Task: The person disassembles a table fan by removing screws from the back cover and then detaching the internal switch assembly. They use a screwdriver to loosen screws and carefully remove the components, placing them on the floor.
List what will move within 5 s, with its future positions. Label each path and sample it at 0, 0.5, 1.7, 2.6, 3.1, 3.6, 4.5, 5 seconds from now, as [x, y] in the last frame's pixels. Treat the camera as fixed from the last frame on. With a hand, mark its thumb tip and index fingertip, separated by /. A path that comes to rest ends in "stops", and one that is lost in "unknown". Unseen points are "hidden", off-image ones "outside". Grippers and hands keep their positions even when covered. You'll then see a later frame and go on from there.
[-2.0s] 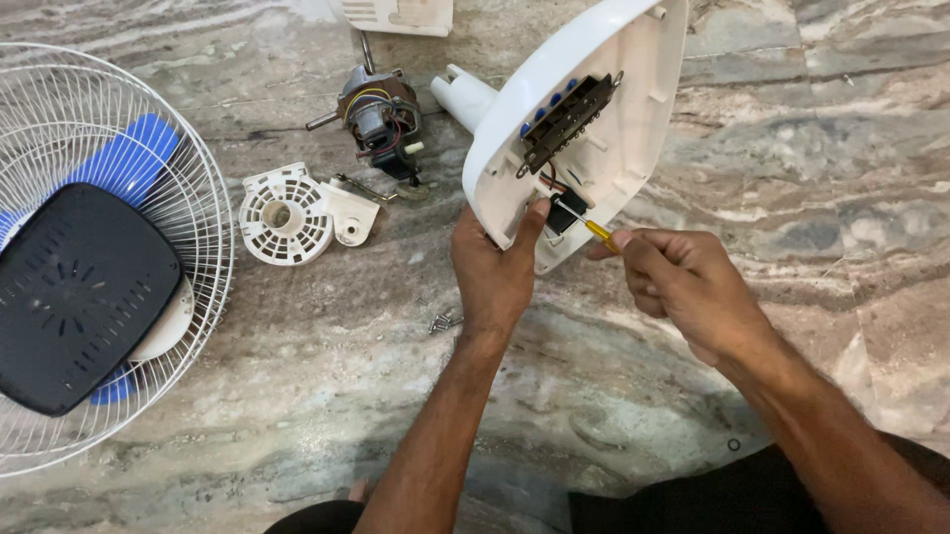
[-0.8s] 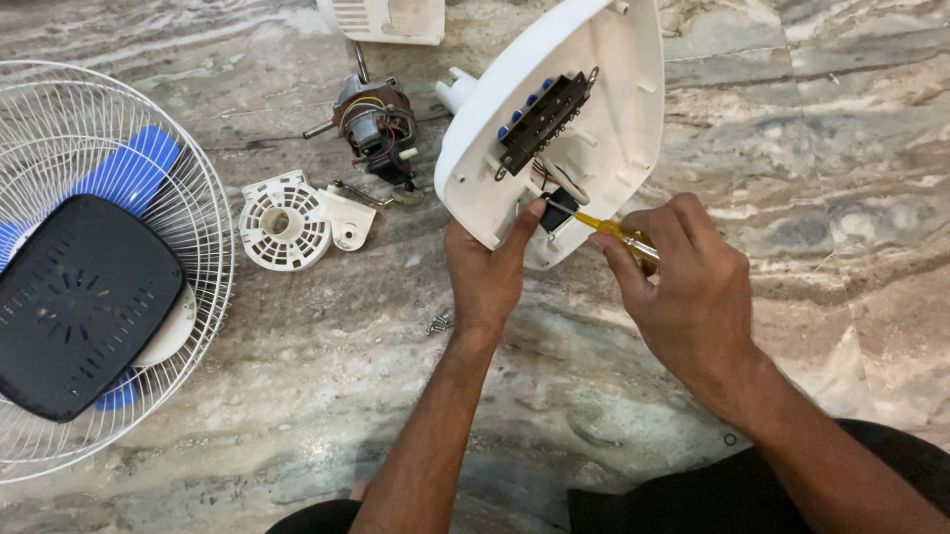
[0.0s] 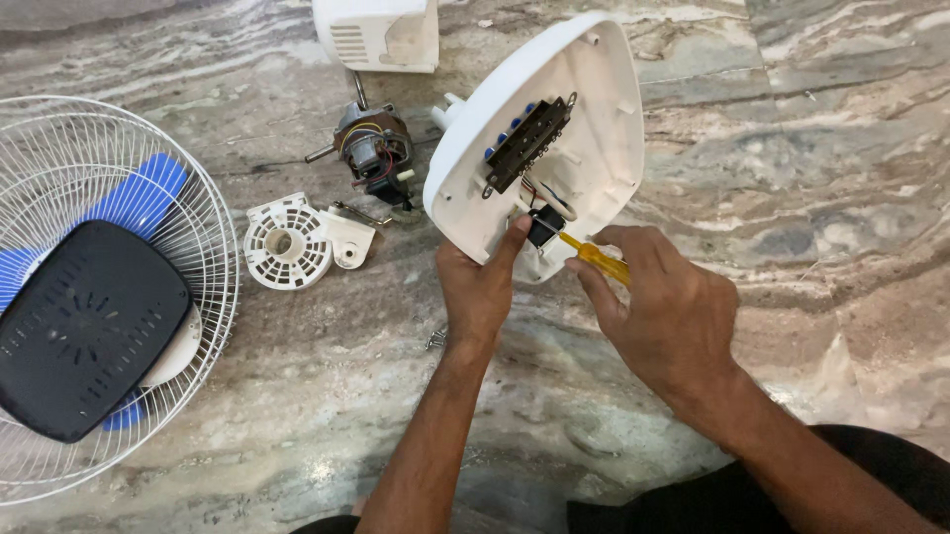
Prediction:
white plastic fan base: [534, 148] [547, 146] [593, 158] [613, 306] [531, 287] [517, 257] [515, 251] [650, 252]
yellow screwdriver: [585, 252] [594, 248] [576, 241] [602, 266] [555, 262] [544, 275] [600, 270] [649, 283]
small black capacitor: [545, 227] [547, 228] [546, 245] hidden hidden hidden [577, 284] [611, 291]
left hand: [524, 221]/[513, 206] [525, 224]/[517, 208] [530, 229]/[524, 220] [559, 271]/[550, 245] [538, 264]/[532, 240] [530, 255]/[523, 234] [536, 255]/[529, 242] [564, 264]/[529, 231]
right hand: [572, 273]/[610, 245] [586, 264]/[623, 235] [561, 251]/[578, 242] [581, 290]/[610, 274] [539, 291]/[576, 275] [545, 303]/[577, 290] [573, 289]/[602, 277] [624, 295]/[642, 294]

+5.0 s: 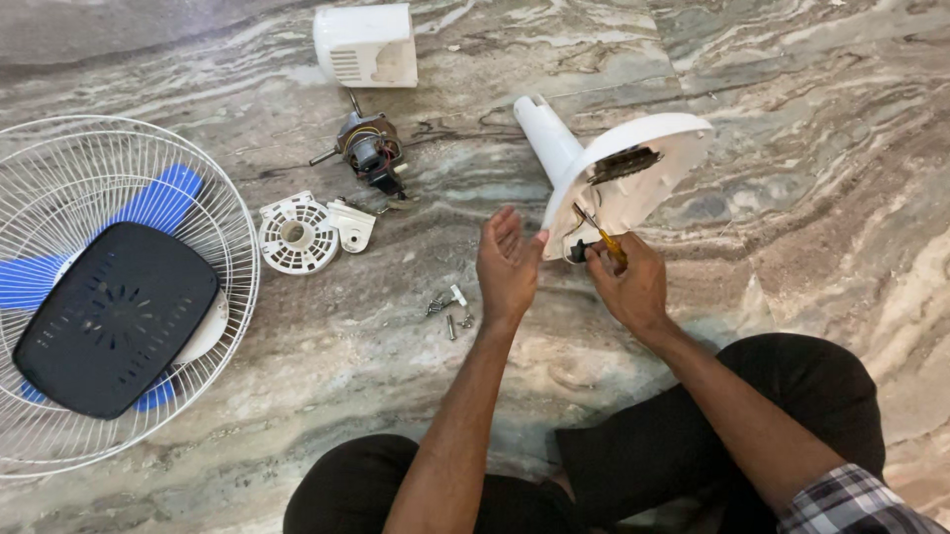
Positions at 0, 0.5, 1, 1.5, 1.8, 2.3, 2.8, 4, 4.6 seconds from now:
yellow screwdriver: [607, 242] [606, 248] [593, 256] [578, 253] [582, 259] [573, 264] [573, 264] [560, 271] [563, 282]
small black capacitor: [579, 252] [575, 247] [566, 248] [568, 246] [559, 253] stops
left hand: [543, 232]/[512, 211] [574, 268]/[571, 237] [569, 258]/[562, 246] [562, 252]/[562, 236] [553, 249]/[550, 237] [559, 255]/[555, 247] [532, 264]/[526, 263] [429, 310]/[421, 307] [426, 317]/[418, 313]
right hand: [589, 254]/[603, 251] [582, 256]/[592, 253] [572, 258]/[578, 256] [567, 263]/[563, 244] [563, 267]/[561, 253] [558, 275]/[558, 245] [559, 270]/[560, 238] [563, 288]/[564, 225] [570, 297]/[588, 231]

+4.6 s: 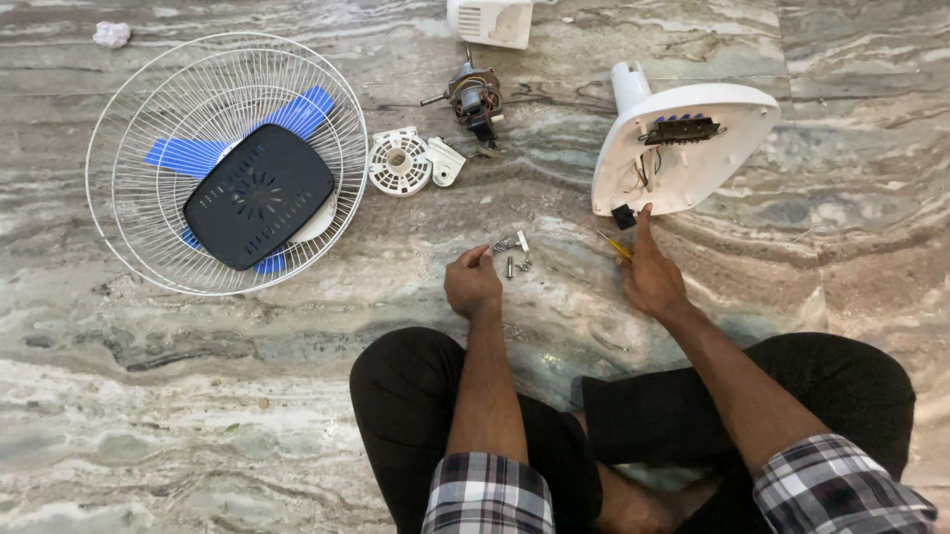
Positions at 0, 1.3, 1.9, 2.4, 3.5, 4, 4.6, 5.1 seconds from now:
white plastic fan base: [675, 145] [675, 145] [675, 145] [675, 145] [601, 166] [620, 158] stops
left hand: [487, 254]/[481, 249] [496, 255]/[484, 253] [493, 254]/[478, 252] [594, 178]/[579, 150] [537, 215]/[515, 203] [567, 191]/[554, 162] [544, 152]/[509, 117] [496, 138]/[484, 131]
right hand: [622, 265]/[654, 205] [619, 278]/[643, 227] [610, 273]/[637, 227] [602, 276]/[639, 227] [609, 265]/[639, 231] stops

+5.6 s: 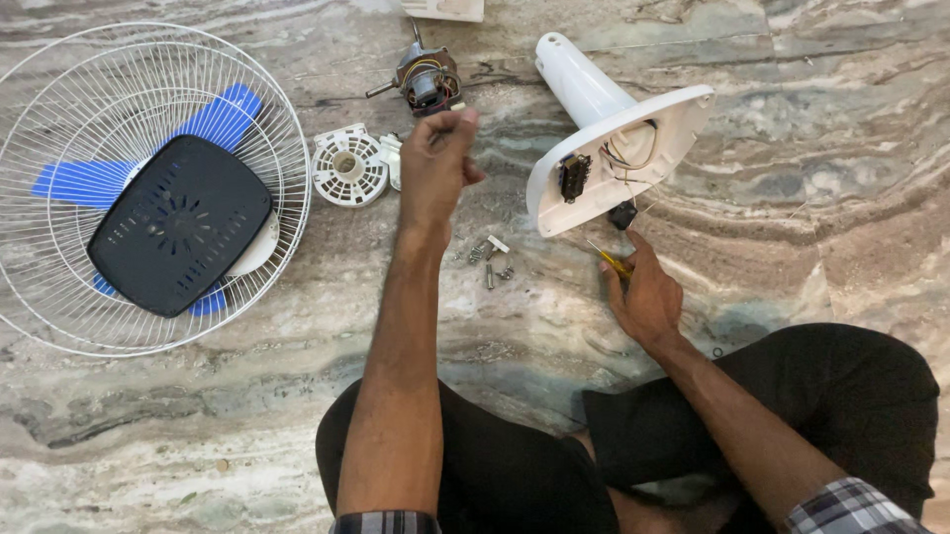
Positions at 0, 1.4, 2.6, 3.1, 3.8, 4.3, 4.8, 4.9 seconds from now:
white plastic fan base: [613, 150] [623, 144] [626, 136] [626, 134] [627, 128] [624, 123] stops
yellow screwdriver: [613, 263] [622, 258] [597, 175] [593, 185] [595, 179] [607, 173] hidden hidden
left hand: [474, 113]/[470, 122] [541, 174]/[539, 113] [544, 179]/[568, 133] stops
right hand: [606, 268]/[634, 231] [619, 260]/[626, 246] [609, 178]/[582, 189] [604, 182]/[573, 188] [605, 173]/[575, 174] [599, 169]/[595, 174] [613, 186]/[613, 151] [604, 182]/[614, 157]

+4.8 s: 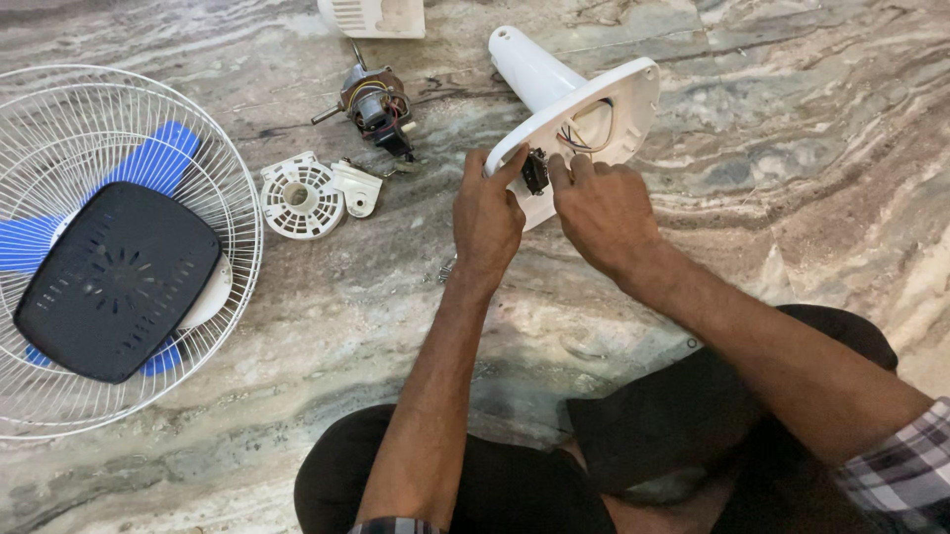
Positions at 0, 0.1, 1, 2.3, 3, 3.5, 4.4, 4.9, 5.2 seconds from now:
yellow screwdriver: hidden hidden hidden [565, 180] [566, 177] [579, 186] [580, 158] [567, 149] [566, 149]
right hand: [570, 191]/[567, 158] [562, 188]/[568, 163] [562, 185]/[556, 162] [571, 172]/[557, 196] [577, 162]/[579, 202] [565, 192]/[587, 173] [550, 172]/[566, 168] [543, 159]/[549, 166] [540, 160]/[550, 163]

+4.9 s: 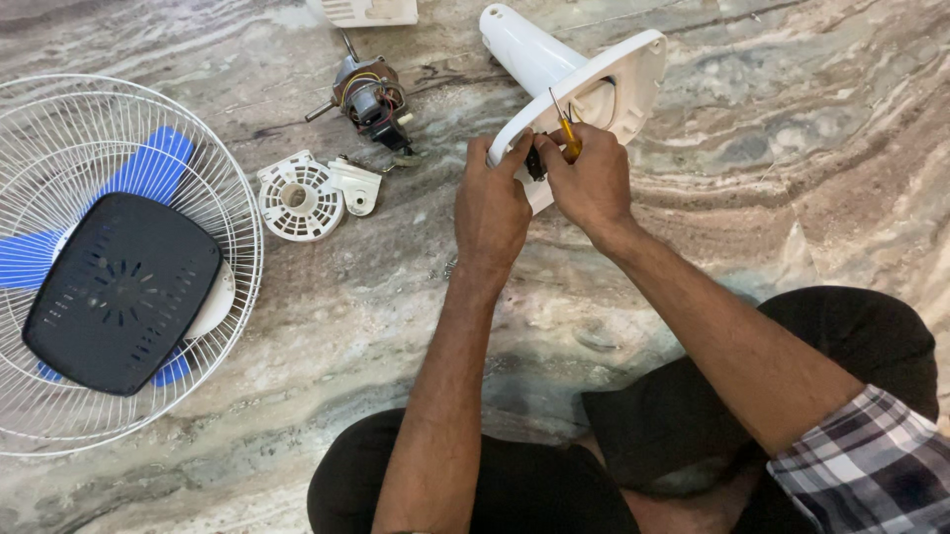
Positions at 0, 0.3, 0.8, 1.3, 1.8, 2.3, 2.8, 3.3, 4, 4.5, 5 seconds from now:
white plastic fan base: [576, 102] [575, 103] [575, 106] [577, 108] [579, 123] [579, 123] [579, 123] [579, 123] [589, 117] [581, 120] [579, 132]
yellow screwdriver: [567, 131] [566, 130] [564, 130] [572, 216] [499, 286] [476, 272] [496, 277] [516, 282] [592, 227] [573, 210] [567, 222]
left hand: [510, 183]/[530, 132] [511, 183]/[530, 133] [509, 185]/[531, 136] [521, 178]/[533, 146] [497, 144]/[493, 123] [485, 142]/[474, 118] [484, 135]/[469, 103] [487, 135]/[470, 106] [554, 190]/[495, 134] [533, 195]/[508, 167] [520, 202]/[511, 189]
right hand: [543, 142]/[549, 149] [539, 143]/[550, 146] [534, 144]/[551, 146] [553, 217]/[554, 219] [497, 293]/[504, 272] [468, 283]/[472, 258] [455, 303]/[472, 292] [493, 283]/[502, 267] [586, 240]/[575, 239] [577, 225]/[571, 227] [582, 231]/[559, 245]

